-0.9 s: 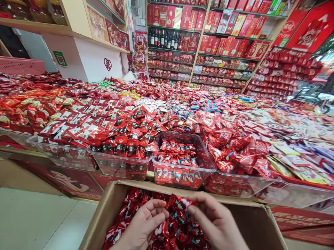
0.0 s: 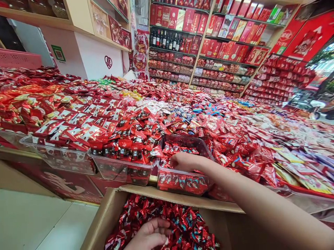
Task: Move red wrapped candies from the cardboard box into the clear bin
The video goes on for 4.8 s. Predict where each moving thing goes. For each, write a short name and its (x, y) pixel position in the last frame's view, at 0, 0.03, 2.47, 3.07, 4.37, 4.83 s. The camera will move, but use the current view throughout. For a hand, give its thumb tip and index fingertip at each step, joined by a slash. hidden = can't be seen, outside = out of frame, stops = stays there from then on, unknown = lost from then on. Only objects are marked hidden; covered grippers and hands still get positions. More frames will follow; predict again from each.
red wrapped candy: hidden hidden (179, 238) (180, 220) (171, 144) (164, 148)
left hand: (169, 238)/(168, 225) (169, 241)/(168, 225) (177, 237)/(175, 235) (178, 222)/(177, 212) unknown
right hand: (179, 167)/(173, 167) (179, 165)/(173, 165) (180, 246)/(175, 229) (186, 227)/(186, 225) (170, 142)/(174, 141) (162, 143)/(165, 144)

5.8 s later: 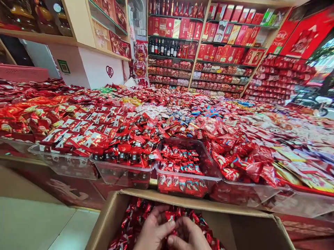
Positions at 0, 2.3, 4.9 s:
left hand: (174, 220)/(169, 207) outside (138, 230)/(144, 237)
right hand: (170, 236)/(174, 231) outside/(179, 244) outside

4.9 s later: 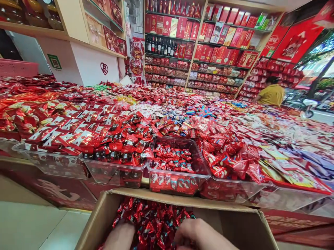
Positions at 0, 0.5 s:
left hand: (128, 233)/(134, 240) (167, 224)/(169, 211)
right hand: outside (175, 221)/(175, 221)

